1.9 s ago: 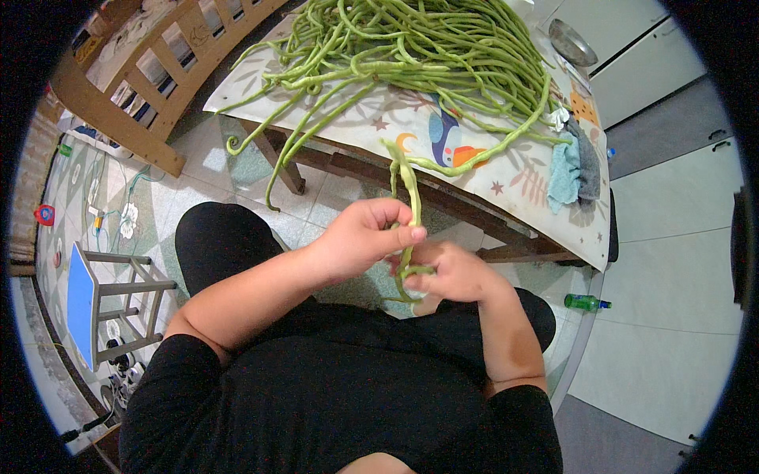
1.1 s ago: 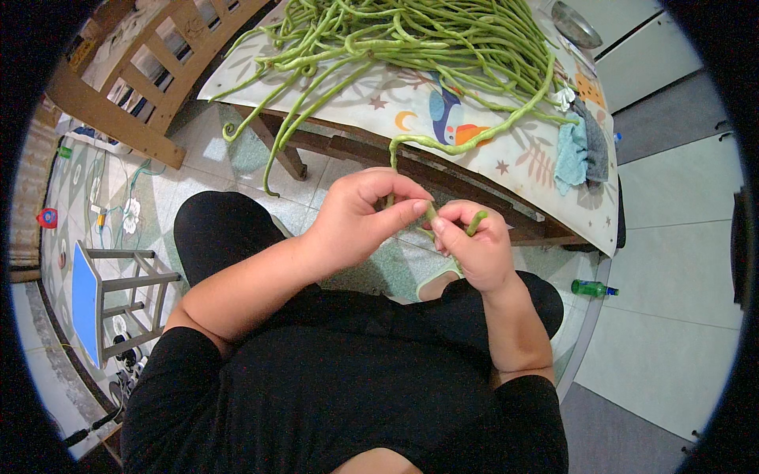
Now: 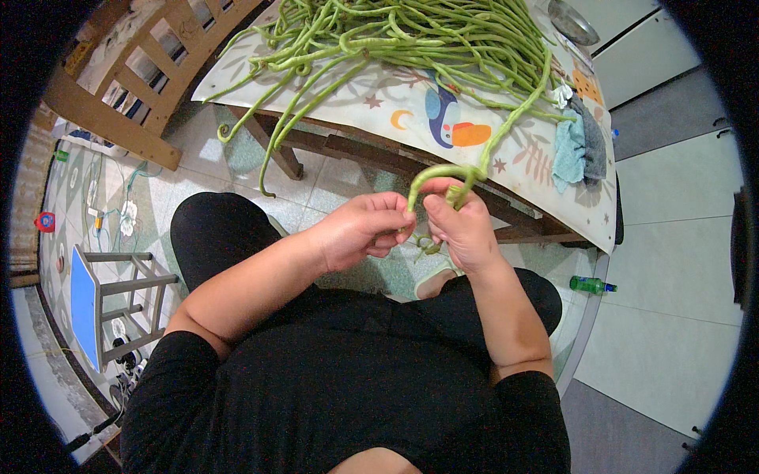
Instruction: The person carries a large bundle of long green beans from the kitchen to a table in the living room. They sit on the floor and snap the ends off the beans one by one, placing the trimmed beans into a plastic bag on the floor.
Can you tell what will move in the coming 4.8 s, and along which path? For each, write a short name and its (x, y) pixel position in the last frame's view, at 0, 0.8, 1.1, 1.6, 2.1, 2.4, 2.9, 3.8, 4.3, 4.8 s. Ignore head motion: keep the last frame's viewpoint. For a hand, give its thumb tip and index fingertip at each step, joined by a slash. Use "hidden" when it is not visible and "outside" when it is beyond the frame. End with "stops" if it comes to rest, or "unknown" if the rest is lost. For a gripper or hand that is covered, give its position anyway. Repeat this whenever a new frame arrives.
small bunch of long green beans: (448, 219) (451, 228) (428, 229) (401, 264) (387, 250) (405, 244) (477, 223) (520, 215) (518, 206) (541, 202)
thick pale long bean: (489, 148) (502, 161) (495, 163) (501, 187) (496, 198) (480, 198) (471, 225) (526, 212) (528, 203) hidden
thin wavy long bean: hidden hidden hidden hidden hidden hidden hidden (494, 87) (500, 83) (549, 162)
left hand: (410, 210)/(405, 219) (400, 240)/(403, 241) (397, 257)/(402, 249) (361, 158)/(377, 154) (453, 225)/(447, 222) (467, 222)/(459, 212) (407, 260)/(406, 250) (468, 97)/(462, 97) (457, 71)/(453, 66) (477, 160)/(477, 151)
right hand: (432, 194)/(423, 191) (435, 204)/(426, 211) (405, 225)/(411, 225) (391, 277)/(398, 266) (379, 262)/(377, 238) (383, 248)/(379, 222) (498, 160)/(456, 163) (588, 195)/(547, 183) (527, 172)/(519, 174) (576, 169)/(548, 151)

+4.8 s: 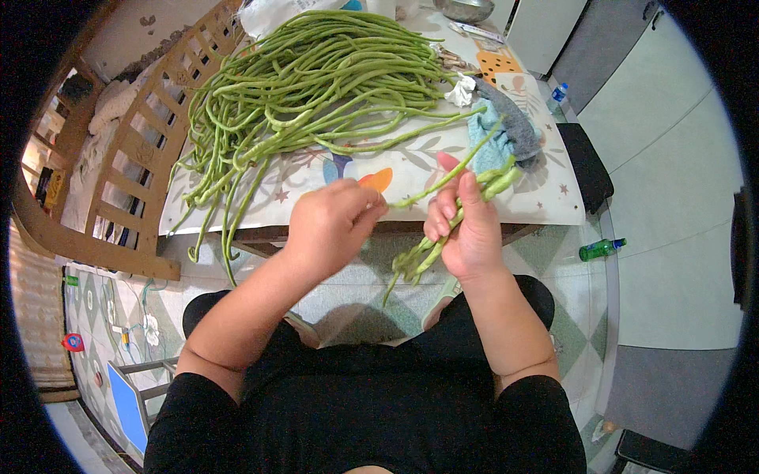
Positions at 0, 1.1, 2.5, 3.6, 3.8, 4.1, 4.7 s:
small bunch of long green beans: (451, 223) (406, 264) (448, 255) (460, 239) (457, 242) (463, 232) (425, 251)
thin wavy long bean: (448, 178) (372, 242) (432, 246) (417, 235) (420, 234) (421, 221) (403, 213)
left hand: (378, 211)/(374, 204) (349, 203)/(343, 208) (354, 266)/(367, 266) (348, 291)/(352, 287) (350, 286)/(355, 281) (337, 263)/(345, 256) (345, 256)/(358, 262)
right hand: (472, 173)/(443, 168) (380, 257)/(391, 271) (482, 171)/(481, 195) (492, 165)/(490, 181) (492, 165)/(489, 185) (505, 165)/(493, 176) (398, 220)/(397, 201)

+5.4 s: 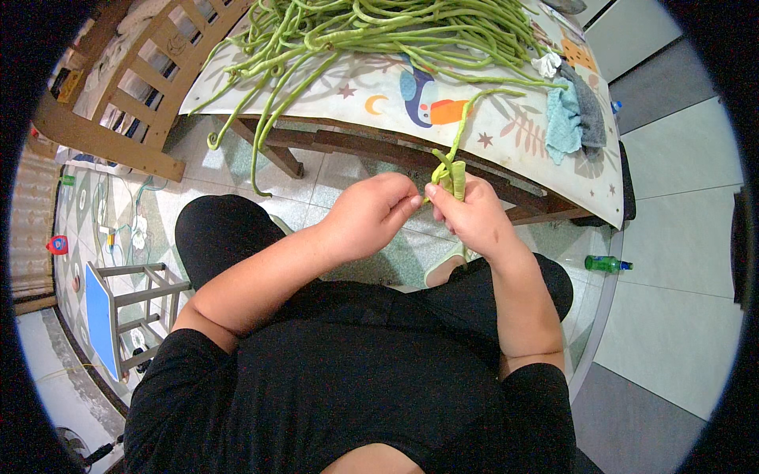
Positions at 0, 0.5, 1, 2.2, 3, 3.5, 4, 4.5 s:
small bunch of long green beans: (457, 196) (454, 202) (425, 215) (499, 199) (514, 183) (494, 187) (491, 190) (496, 196)
thin wavy long bean: (458, 136) (467, 134) (431, 152) (503, 193) hidden hidden hidden hidden
smooth long green bean: (492, 79) (492, 79) (492, 79) (495, 75) (488, 181) (470, 209) (482, 210) (480, 219)
left hand: (417, 204)/(411, 200) (412, 200)/(411, 194) (411, 157)/(421, 164) (419, 65)/(424, 57) (409, 203)/(416, 190) (400, 259)/(407, 249) (396, 181)/(406, 189) (419, 153)/(421, 173)
right hand: (428, 187)/(433, 198) (423, 195)/(430, 209) (401, 235)/(411, 241) (518, 144)/(513, 180) (526, 138)/(513, 155) (478, 150)/(480, 168) (483, 163)/(469, 151) (503, 160)/(493, 147)

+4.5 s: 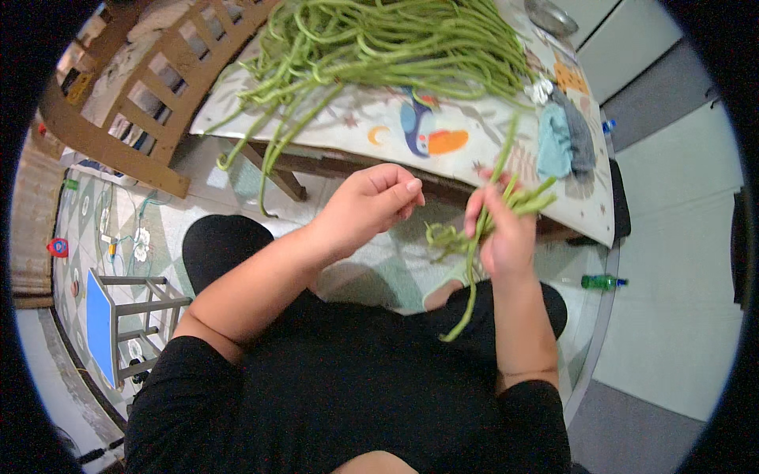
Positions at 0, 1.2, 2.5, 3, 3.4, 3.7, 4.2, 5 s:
small bunch of long green beans: (489, 222) (529, 212) (531, 232) (540, 238) (470, 249) (473, 256) (503, 235) (457, 307)
smooth long green bean: (474, 243) (507, 231) (519, 240) (547, 233) hidden hidden hidden hidden
left hand: (418, 183)/(419, 201) (432, 314)/(436, 321) (364, 174)/(370, 183) (379, 185)/(380, 207) (458, 163)/(473, 159) (465, 158)/(472, 156) (389, 179)/(401, 188) (374, 193)/(383, 202)
right hand: (495, 187)/(487, 175) (561, 175)/(556, 173) (556, 199)/(554, 190) (556, 203)/(533, 180) (461, 229)/(431, 221) (472, 213)/(450, 220) (478, 232)/(483, 234) (424, 307)/(428, 309)

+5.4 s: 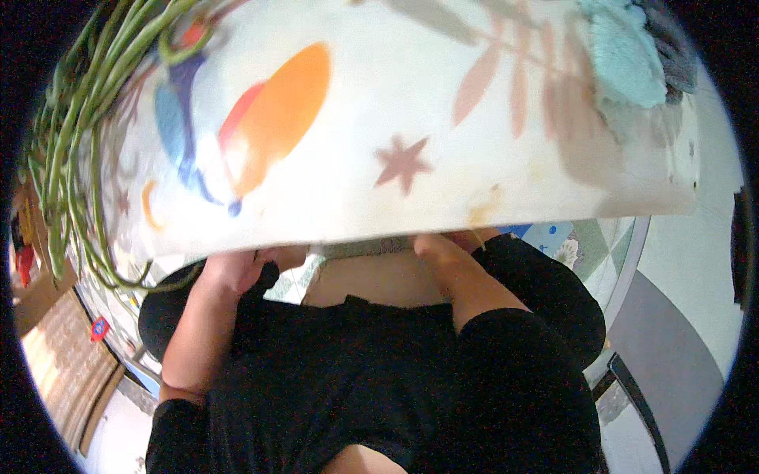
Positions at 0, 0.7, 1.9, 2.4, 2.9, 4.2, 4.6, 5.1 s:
small bunch of long green beans: (453, 227) (371, 250) (522, 379) (521, 118) (374, 247) (550, 117) (674, 308) (641, 221)
black padded stool: (659, 88) (659, 88) (659, 88) (659, 88) (659, 88) (599, 206) (624, 233) (624, 233)
left hand: (262, 205)/(276, 206) (335, 237)/(353, 216) (532, 447)/(535, 408) (658, 229)/(612, 180) (615, 278)/(566, 243) (624, 209)/(613, 172) (669, 388)/(680, 357) (587, 291)/(581, 297)
right hand: (409, 222)/(414, 216) (351, 283)/(362, 279) (587, 347)/(606, 298) (633, 164)/(625, 160) (643, 105)/(626, 108) (621, 271)/(623, 273) (636, 371)/(669, 338) (637, 207)/(636, 209)

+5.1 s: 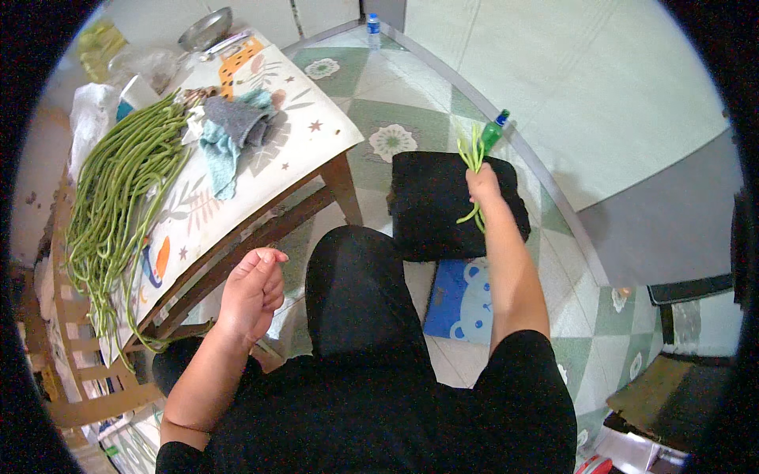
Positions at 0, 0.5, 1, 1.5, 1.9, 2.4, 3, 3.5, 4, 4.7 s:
small bunch of long green beans: (476, 175) (447, 196) (407, 191) stops
clear plastic bag with scraps: (148, 65) (148, 65) (148, 65) (148, 65) (136, 59) (126, 54) (128, 44) hidden (49, 228) (293, 325)
left hand: (269, 252)/(280, 259) (243, 281)/(255, 286) (134, 246)/(139, 241) (153, 238)/(155, 222) (158, 242)/(160, 226) (160, 240)/(161, 222) (160, 240)/(163, 222) (154, 247)/(155, 235) (104, 399)/(112, 406) (282, 348)/(282, 350)
right hand: (466, 171)/(474, 173) (442, 184)/(458, 170) (264, 61)/(259, 55) (126, 60)/(132, 55) (127, 63)/(132, 56) (110, 22)/(120, 24) unknown

